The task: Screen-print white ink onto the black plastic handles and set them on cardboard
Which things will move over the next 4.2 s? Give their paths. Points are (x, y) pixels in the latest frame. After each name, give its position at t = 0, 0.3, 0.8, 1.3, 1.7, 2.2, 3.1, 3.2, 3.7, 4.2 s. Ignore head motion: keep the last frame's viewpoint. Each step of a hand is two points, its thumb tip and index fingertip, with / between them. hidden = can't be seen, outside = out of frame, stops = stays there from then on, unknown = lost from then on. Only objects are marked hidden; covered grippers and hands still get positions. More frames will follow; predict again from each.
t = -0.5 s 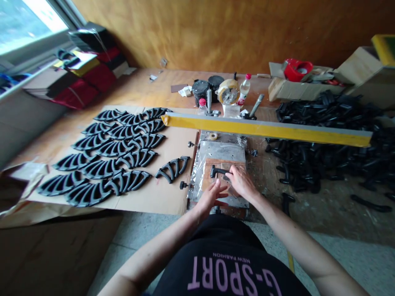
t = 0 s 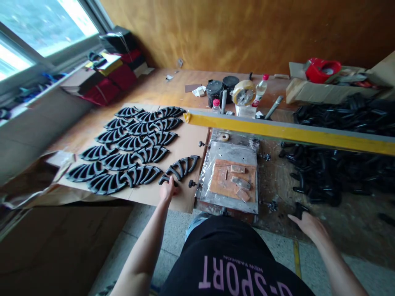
black plastic handle: (195, 161) (195, 161) (195, 161) (189, 159) (188, 151) (188, 156) (190, 151) (189, 151) (188, 121) (203, 113)
black plastic handle: (187, 164) (187, 164) (187, 164) (183, 162) (180, 160) (180, 158) (182, 152) (182, 151) (179, 120) (196, 111)
black plastic handle: (181, 167) (181, 167) (181, 167) (181, 167) (171, 162) (169, 160) (172, 154) (172, 153) (172, 120) (190, 110)
black plastic handle: (175, 172) (175, 172) (177, 170) (156, 168) (147, 162) (148, 159) (156, 156) (157, 156) (162, 122) (183, 110)
black plastic handle: (168, 180) (168, 178) (168, 176) (164, 176) (163, 172) (162, 169) (162, 166) (162, 166) (168, 129) (184, 115)
black plastic handle: (301, 211) (274, 185) (235, 174) (237, 175) (237, 175) (237, 175) (237, 175) (237, 175) hidden hidden
right hand: (293, 213)/(302, 222) (278, 190)/(275, 188) (238, 175)/(244, 174) (190, 169)/(189, 167) (187, 163)/(188, 160) (193, 156)/(193, 156) (175, 171)/(180, 163) (175, 171)/(180, 163) (173, 135)/(180, 129) (185, 118)/(192, 115)

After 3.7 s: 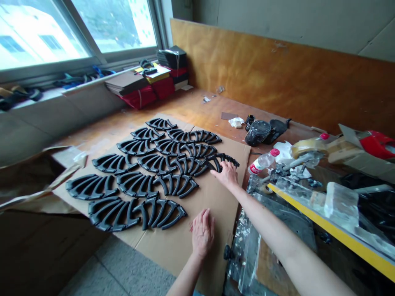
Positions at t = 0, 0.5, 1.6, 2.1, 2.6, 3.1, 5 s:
aluminum screen-printing frame: (333, 222) (333, 222) (354, 230) (284, 258) (281, 253) (304, 277) outside
ink-covered squeegee: (341, 205) (341, 205) (341, 205) (341, 205) outside (329, 246) (354, 213)
black plastic handle: (233, 161) (243, 150) (276, 172) stops
black plastic handle: (226, 159) (237, 147) (270, 170) stops
black plastic handle: (221, 159) (233, 145) (268, 171) stops
black plastic handle: (216, 163) (227, 145) (266, 174) stops
black plastic handle: (210, 165) (222, 146) hidden (267, 180) stops
black plastic handle: hidden hidden (301, 268) hidden hidden hidden (223, 211)
left hand: (212, 221)/(211, 209) (210, 218)/(210, 210) (303, 229)/(297, 218) (278, 266)/(258, 235) (262, 252)/(251, 232) (281, 264)/(261, 234) (226, 215)/(220, 220)
right hand: (213, 172)/(220, 166) (222, 150)/(229, 148) outside/(282, 279) (340, 251)/(345, 230) outside (321, 246)/(320, 225) outside

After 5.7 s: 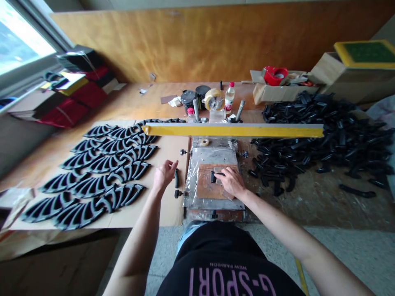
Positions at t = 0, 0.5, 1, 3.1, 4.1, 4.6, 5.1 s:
aluminum screen-printing frame: (228, 130) (221, 163) (216, 178) (237, 133) (219, 179) (232, 148) (220, 177)
ink-covered squeegee: (217, 117) (217, 117) (215, 160) (217, 118) stops
black plastic handle: (218, 177) hidden hidden (169, 177) stops
black plastic handle: hidden hidden hidden (240, 165) (223, 172) (214, 176) hidden
left hand: (178, 162)/(175, 168) (171, 150)/(186, 151) (193, 179)/(188, 171) (177, 175)/(175, 182) (190, 176)/(188, 170) (173, 141)/(184, 140) (186, 169)/(187, 165)
right hand: (221, 179)/(215, 176) (232, 178)/(229, 176) (216, 165)/(215, 163) (237, 168)/(239, 167) (234, 142)/(235, 133) (208, 199)/(205, 185) (240, 148)/(240, 139)

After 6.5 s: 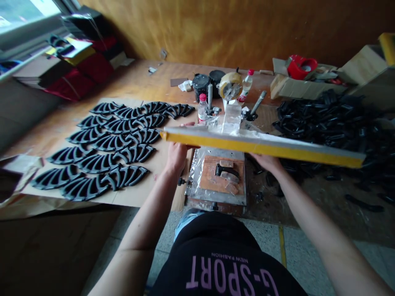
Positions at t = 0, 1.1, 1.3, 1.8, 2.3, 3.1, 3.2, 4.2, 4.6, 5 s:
aluminum screen-printing frame: (244, 140) (260, 125) (256, 124) (222, 171) (222, 169) (247, 128) (253, 118) (223, 119) (245, 121) (225, 170)
ink-covered squeegee: (232, 118) (232, 118) (232, 118) (232, 118) (229, 174) (237, 106) stops
black plastic handle: hidden (245, 162) (224, 170) hidden hidden hidden (226, 170) hidden hidden (163, 176)
black plastic handle: hidden hidden hidden hidden hidden hidden hidden (277, 155) (224, 171) hidden
left hand: (187, 123)/(192, 121) (179, 151)/(179, 160) (182, 116)/(193, 129) (197, 169)/(193, 160) (198, 169)/(196, 163) unknown
right hand: (250, 150)/(251, 152) (248, 162)/(245, 155) (227, 172)/(221, 169) (244, 146)/(247, 133) (231, 177)/(228, 179) (257, 140)/(256, 143) (237, 165)/(242, 166) (274, 161)/(270, 159) (225, 173)/(219, 170) (255, 154)/(252, 149)

